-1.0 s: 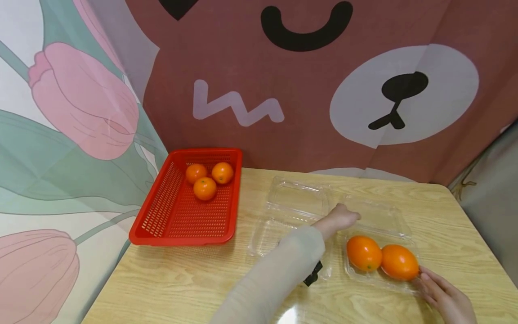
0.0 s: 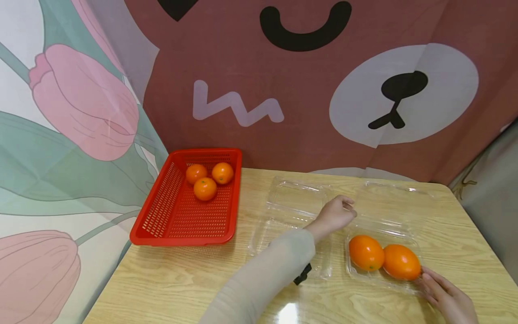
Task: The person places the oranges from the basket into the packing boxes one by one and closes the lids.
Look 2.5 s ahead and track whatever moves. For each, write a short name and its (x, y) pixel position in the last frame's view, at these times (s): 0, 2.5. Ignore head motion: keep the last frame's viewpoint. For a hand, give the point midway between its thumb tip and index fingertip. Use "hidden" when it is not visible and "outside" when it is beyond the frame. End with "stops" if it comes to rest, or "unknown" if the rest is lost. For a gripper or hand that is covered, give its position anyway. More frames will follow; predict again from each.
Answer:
clear plastic clamshell box: (385, 239) (387, 259)
left hand: (358, 208) (359, 275)

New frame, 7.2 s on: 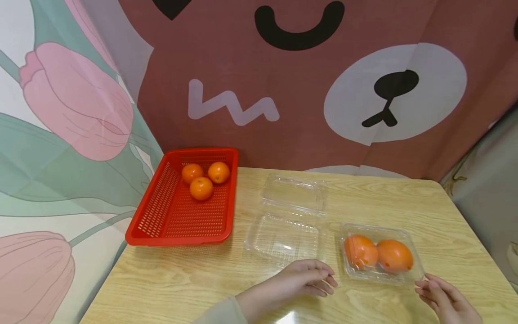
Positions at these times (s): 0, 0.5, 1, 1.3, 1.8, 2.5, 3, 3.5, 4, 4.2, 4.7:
left hand: (334, 277) (301, 264) (276, 256) (271, 256) (270, 257) (265, 257) (255, 247) (234, 216) (217, 190) (215, 182) (213, 168)
right hand: (433, 275) (379, 261) (344, 258) (336, 264) (329, 268) (321, 256) stops

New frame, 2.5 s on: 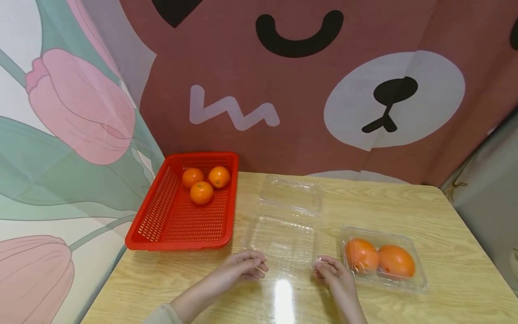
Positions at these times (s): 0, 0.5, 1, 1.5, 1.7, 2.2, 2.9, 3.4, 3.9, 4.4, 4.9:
left hand: (265, 262) (255, 252) (234, 220) (217, 194) (215, 186) (214, 172) (206, 180) (211, 192) (209, 196) (210, 192) (214, 187)

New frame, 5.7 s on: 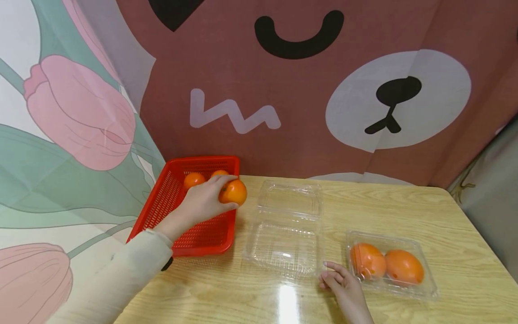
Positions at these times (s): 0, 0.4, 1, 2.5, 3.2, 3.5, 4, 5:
orange: (232, 193) (251, 205) (275, 223) (307, 243) stops
left hand: (239, 192) (257, 204) (282, 222) (316, 243) (318, 241) (318, 240) (316, 237) (290, 204)

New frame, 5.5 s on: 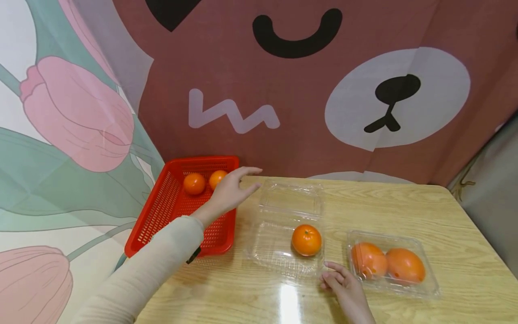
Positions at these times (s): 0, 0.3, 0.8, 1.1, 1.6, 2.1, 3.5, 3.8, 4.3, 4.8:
orange: (219, 180) (219, 180) (219, 180) (219, 180) (219, 180) (220, 180) (220, 188) (219, 182) (225, 176) (237, 184)
left hand: (264, 178) (246, 170) (230, 166) (223, 164) (220, 167) (223, 171) (226, 184) (225, 178) (229, 174) (243, 182)

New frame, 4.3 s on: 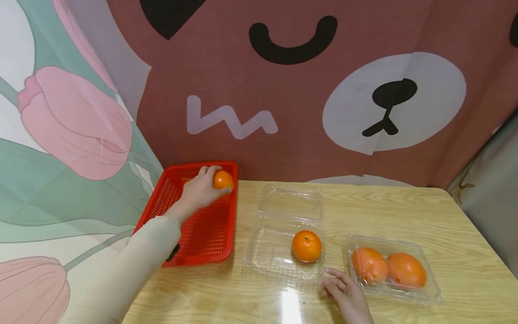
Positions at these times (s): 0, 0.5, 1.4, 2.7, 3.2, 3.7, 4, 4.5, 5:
orange: (223, 183) (235, 190) (265, 208) (272, 234) stops
left hand: (228, 179) (242, 187) (272, 207) (281, 236) (281, 235) (283, 229) (282, 215) (263, 192) (237, 175)

